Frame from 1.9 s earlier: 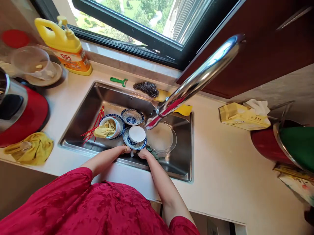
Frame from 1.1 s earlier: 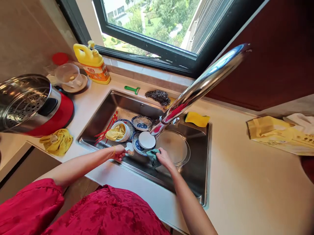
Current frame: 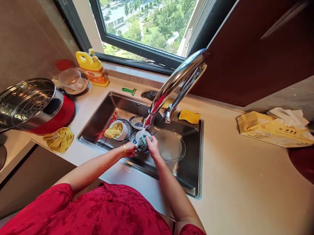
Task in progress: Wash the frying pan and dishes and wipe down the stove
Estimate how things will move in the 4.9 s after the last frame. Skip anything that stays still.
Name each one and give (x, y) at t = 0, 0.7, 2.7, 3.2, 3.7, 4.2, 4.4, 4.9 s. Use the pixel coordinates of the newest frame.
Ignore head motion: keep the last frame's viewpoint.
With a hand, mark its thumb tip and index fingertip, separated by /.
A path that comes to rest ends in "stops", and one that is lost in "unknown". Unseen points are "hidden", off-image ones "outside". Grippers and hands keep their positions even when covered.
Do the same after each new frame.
green dishcloth: (143, 139) (144, 136) hidden (164, 126) (164, 125) (155, 140) (148, 142) (146, 136)
left hand: (138, 149)/(138, 148) (140, 143)/(139, 145) (137, 143)/(132, 142) unknown

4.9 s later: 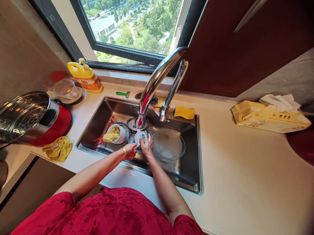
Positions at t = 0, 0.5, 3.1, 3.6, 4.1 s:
green dishcloth: (144, 136) (148, 144) (148, 158) (145, 150) (142, 144)
bunch of red chopsticks: (104, 133) (104, 133) (104, 133) (104, 128) (108, 124)
left hand: (137, 142)/(139, 150) (136, 143)/(141, 149) (132, 149)/(134, 151) (101, 140)/(100, 137) (106, 130)/(106, 131)
right hand: (142, 138)/(143, 136) (152, 132)/(146, 135) (228, 138)/(221, 137) (146, 145)/(147, 150) (135, 145)/(138, 150)

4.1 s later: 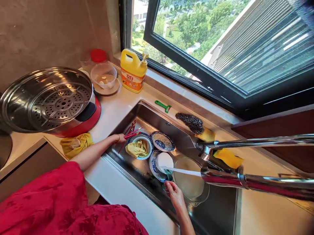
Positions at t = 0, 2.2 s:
bunch of red chopsticks: (132, 133) (189, 169)
left hand: (127, 140)/(127, 141) (159, 169)/(164, 173)
right hand: (166, 181)/(164, 184) (180, 168)/(177, 169)

